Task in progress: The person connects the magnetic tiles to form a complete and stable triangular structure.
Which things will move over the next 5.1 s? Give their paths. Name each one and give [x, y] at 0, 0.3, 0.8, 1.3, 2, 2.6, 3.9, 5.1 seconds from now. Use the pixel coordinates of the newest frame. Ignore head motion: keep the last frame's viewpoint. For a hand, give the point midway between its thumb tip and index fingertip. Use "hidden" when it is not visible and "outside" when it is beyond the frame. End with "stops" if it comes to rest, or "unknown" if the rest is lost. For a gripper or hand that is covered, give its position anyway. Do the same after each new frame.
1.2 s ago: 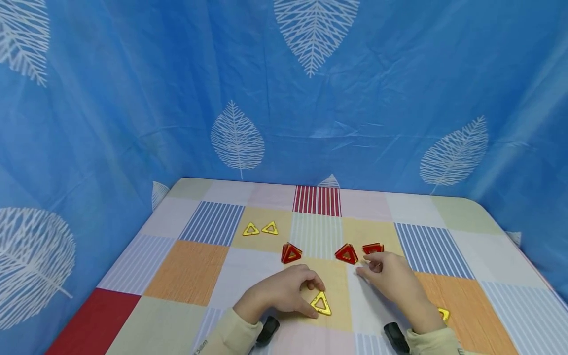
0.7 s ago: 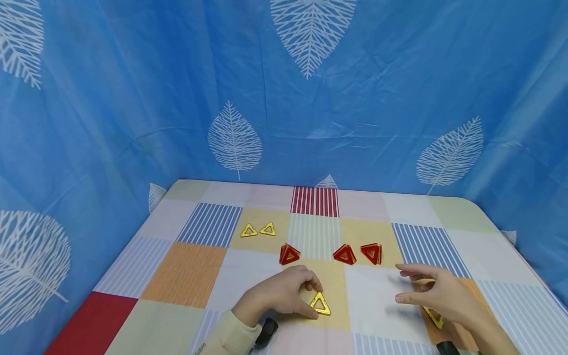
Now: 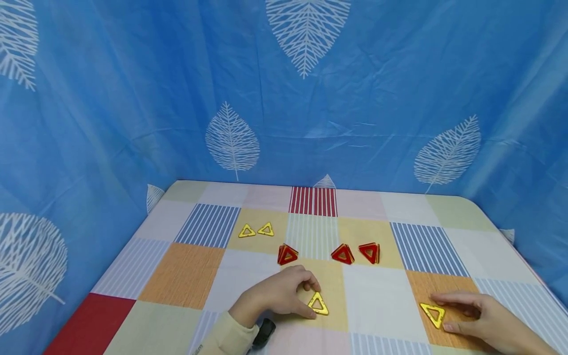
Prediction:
yellow triangular magnetic tile: [433, 315] [433, 313] [431, 304] [401, 301] [350, 300] [332, 301] [329, 301] [332, 296]
left hand: [319, 308] [319, 308] [319, 308] [319, 307] [321, 306] [322, 306] [318, 308] [249, 235]
right hand: [439, 311] [436, 314] [437, 308] [405, 303] [355, 303] [336, 303] [330, 306] [331, 301]

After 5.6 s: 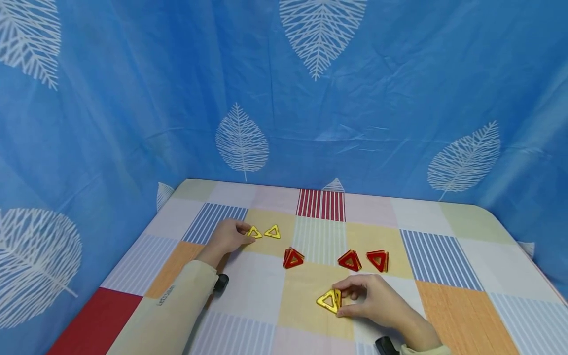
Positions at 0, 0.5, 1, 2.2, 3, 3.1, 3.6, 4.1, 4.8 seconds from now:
yellow triangular magnetic tile: [254, 233] [252, 231] [253, 233] [286, 242] [321, 285] [321, 285] [326, 288] stops
left hand: [253, 235] [252, 233] [255, 232] [290, 239] [324, 289] [325, 290] [326, 291] [330, 295] [323, 291]

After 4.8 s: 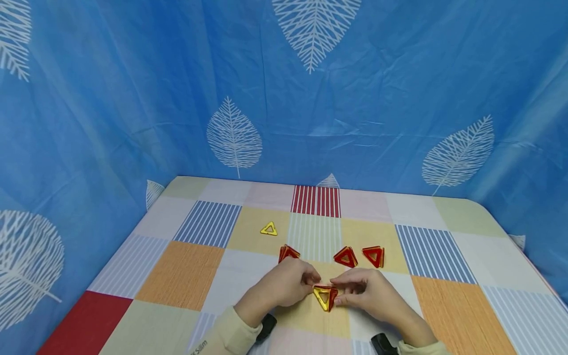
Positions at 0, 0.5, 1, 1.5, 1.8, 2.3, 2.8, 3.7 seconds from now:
yellow triangular magnetic tile: [269, 229] [269, 229] [269, 229] [270, 230] [270, 230] [271, 226] [288, 233] [319, 294]
left hand: [319, 289] [316, 263] [269, 230] [268, 232] [268, 232] [271, 226] [295, 229] [326, 294]

